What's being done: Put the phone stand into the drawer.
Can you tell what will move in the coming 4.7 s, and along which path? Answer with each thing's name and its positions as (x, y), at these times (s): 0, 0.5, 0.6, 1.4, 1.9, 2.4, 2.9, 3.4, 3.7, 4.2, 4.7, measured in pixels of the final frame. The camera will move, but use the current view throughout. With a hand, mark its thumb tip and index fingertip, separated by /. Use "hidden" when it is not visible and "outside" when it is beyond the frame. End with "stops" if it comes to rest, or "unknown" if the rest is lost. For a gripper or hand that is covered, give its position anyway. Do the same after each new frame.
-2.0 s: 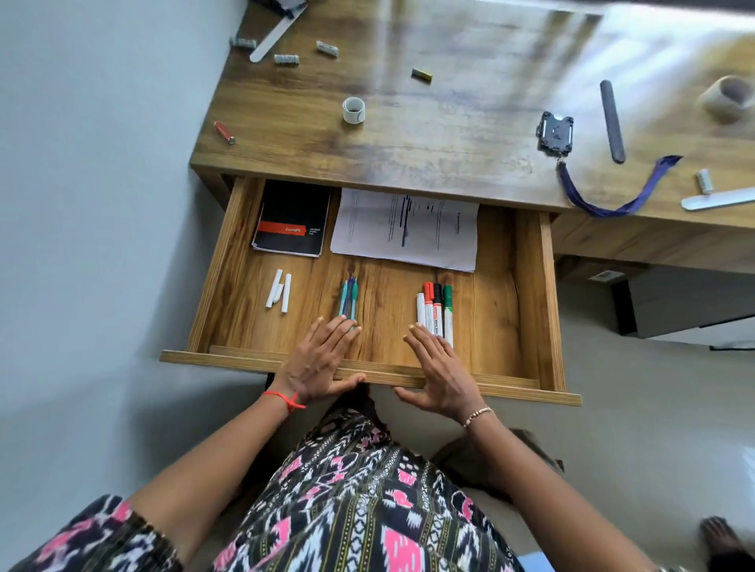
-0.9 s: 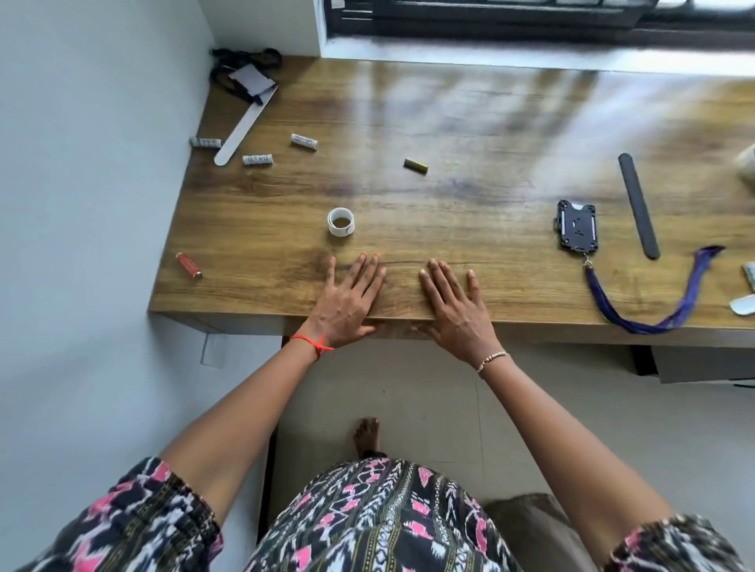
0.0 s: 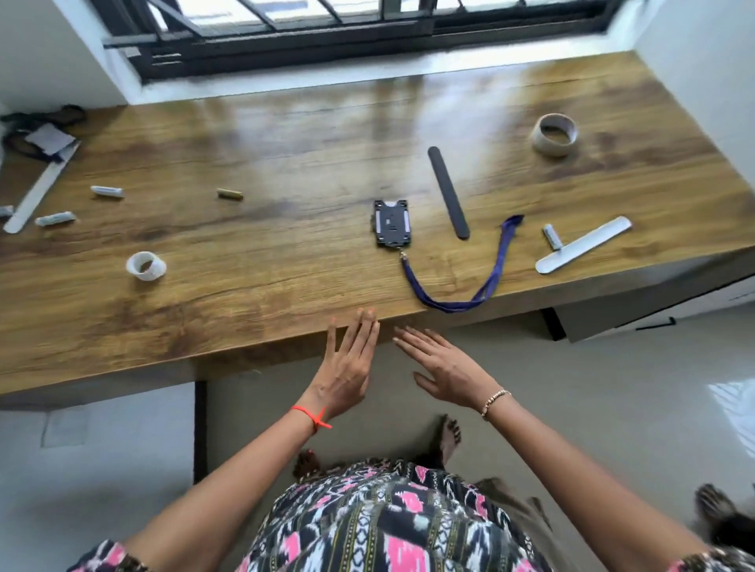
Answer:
black badge holder with blue lanyard: (392, 224) (392, 224) (392, 224) (394, 223) (418, 191) (401, 192) (416, 194) (418, 195) (393, 184) (389, 175) (427, 226)
left hand: (360, 367)/(369, 321) (404, 341)/(408, 298) (395, 326)/(405, 287) (391, 252)/(387, 238) (401, 181)/(404, 178) (388, 196)/(397, 185) (441, 210)/(440, 208) (411, 199)/(410, 194) (382, 188)/(378, 187) (377, 182)/(375, 178) (416, 216)/(426, 204)
right hand: (413, 375)/(397, 335) (494, 293)/(486, 289) (485, 285)/(477, 284) (402, 257)/(411, 258) (424, 222)/(419, 234) (444, 197)/(451, 217) (430, 189)/(415, 190) (429, 182)/(423, 194) (441, 193)/(430, 198) (439, 212)/(428, 225) (440, 177)/(440, 180)

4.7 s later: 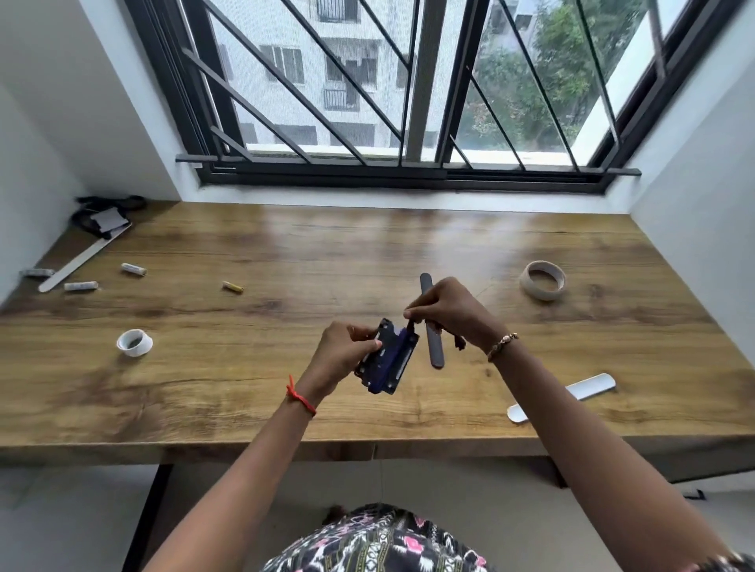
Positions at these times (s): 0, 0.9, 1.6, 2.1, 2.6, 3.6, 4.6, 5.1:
black badge holder with blue lanyard: (387, 356) (366, 332) (373, 316) (368, 321) (359, 345) (353, 347) stops
left hand: (378, 344)/(390, 334) (360, 335)/(362, 323) (373, 321)/(368, 313) (359, 326)/(355, 315) (350, 341)/(356, 335) (233, 280)/(237, 275) (84, 228)/(87, 223) (96, 220)/(91, 209)
right hand: (405, 313)/(407, 314) (387, 326)/(376, 317) (395, 323)/(389, 314) (384, 320)/(382, 315) (367, 348)/(372, 345) (294, 262)/(295, 270) (126, 211)/(134, 219) (116, 214)/(119, 215)

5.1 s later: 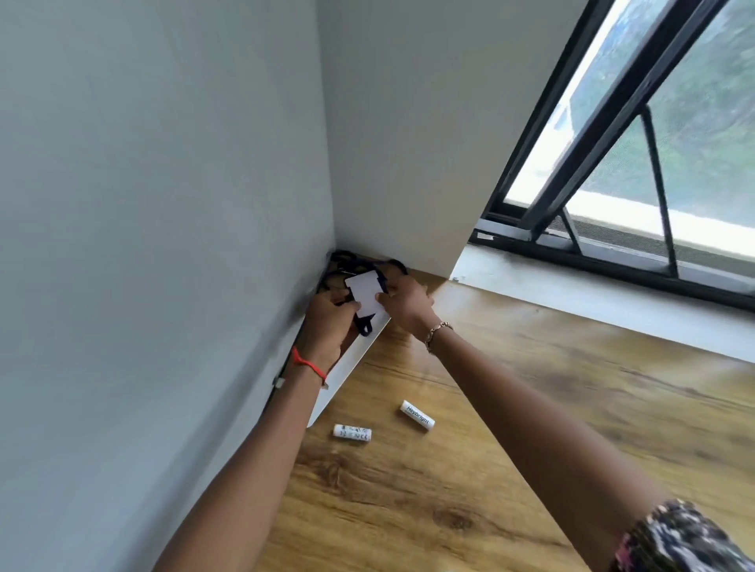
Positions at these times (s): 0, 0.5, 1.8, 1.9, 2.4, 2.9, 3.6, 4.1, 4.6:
white-card badge holder with dark lanyard: (366, 294) (396, 280) outside outside outside outside outside outside outside
left hand: (358, 307)/(362, 297) (374, 277)/(378, 269) outside outside outside outside outside outside outside
right hand: (378, 295)/(379, 296) (427, 276)/(416, 274) outside outside outside outside outside outside outside

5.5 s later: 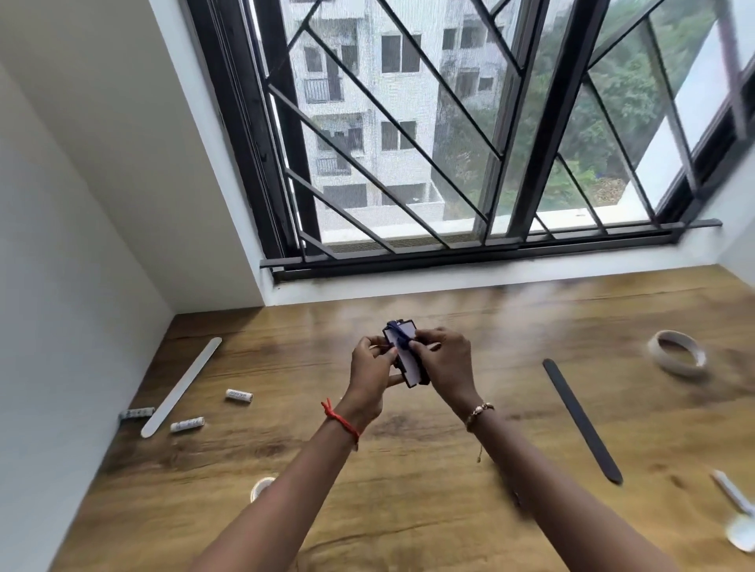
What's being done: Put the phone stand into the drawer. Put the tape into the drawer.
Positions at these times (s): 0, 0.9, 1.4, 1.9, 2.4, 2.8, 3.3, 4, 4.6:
white-card badge holder with dark lanyard: (406, 351) (454, 436) (460, 471) stops
empty wooden drawer: hidden hidden hidden hidden hidden outside outside outside (734, 567)
left hand: (394, 349)/(392, 345) (433, 435)/(443, 425) (438, 468)/(443, 462) (429, 453)/(427, 448) (417, 469)/(414, 457) (447, 554)/(437, 527) outside outside outside/(616, 561)
right hand: (413, 341)/(416, 331) (468, 432)/(469, 428) (477, 464)/(473, 466) (477, 447)/(476, 445) (479, 464)/(483, 484) (516, 548)/(514, 542) outside outside outside

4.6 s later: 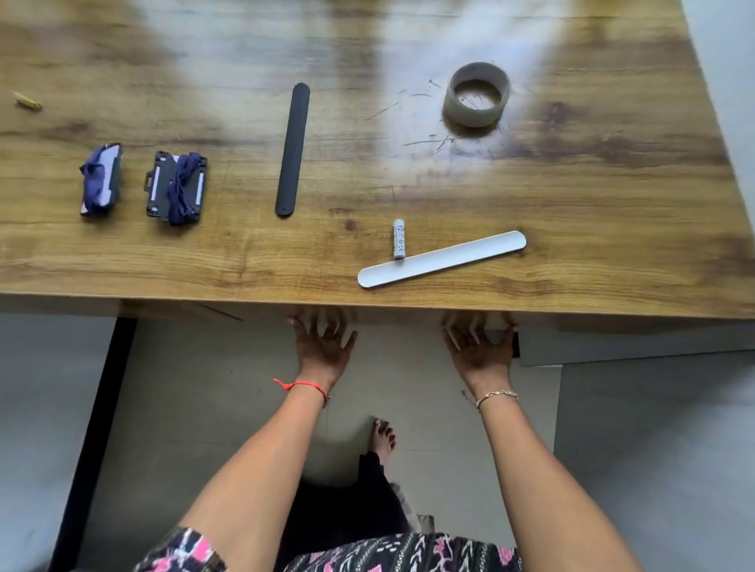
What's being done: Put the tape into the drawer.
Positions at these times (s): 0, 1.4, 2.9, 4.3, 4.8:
empty wooden drawer: (407, 315) (435, 388) (424, 558) outside (538, 333)
left hand: (294, 311)/(324, 303) (329, 434)/(344, 398) outside outside outside/(114, 530)
right hand: (509, 319)/(474, 316) (451, 427)/(457, 403) outside outside (131, 558)/(160, 534)

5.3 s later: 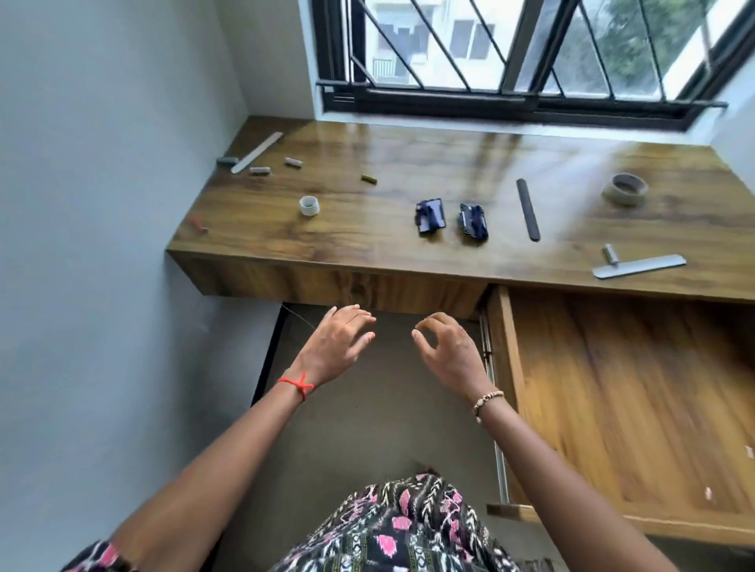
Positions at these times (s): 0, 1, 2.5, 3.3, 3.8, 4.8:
white slap band: (257, 152) (257, 152) (266, 145) (299, 138) (320, 146) (316, 141)
left hand: (373, 333)/(372, 321) (278, 206)/(278, 202) (250, 152)/(251, 153) (270, 137)/(275, 136) (285, 143)/(291, 147) (291, 126)/(303, 136)
right hand: (415, 332)/(418, 333) (317, 191)/(320, 196) (293, 138)/(294, 143) (295, 125)/(298, 130) (310, 131)/(313, 138) (307, 129)/(309, 131)

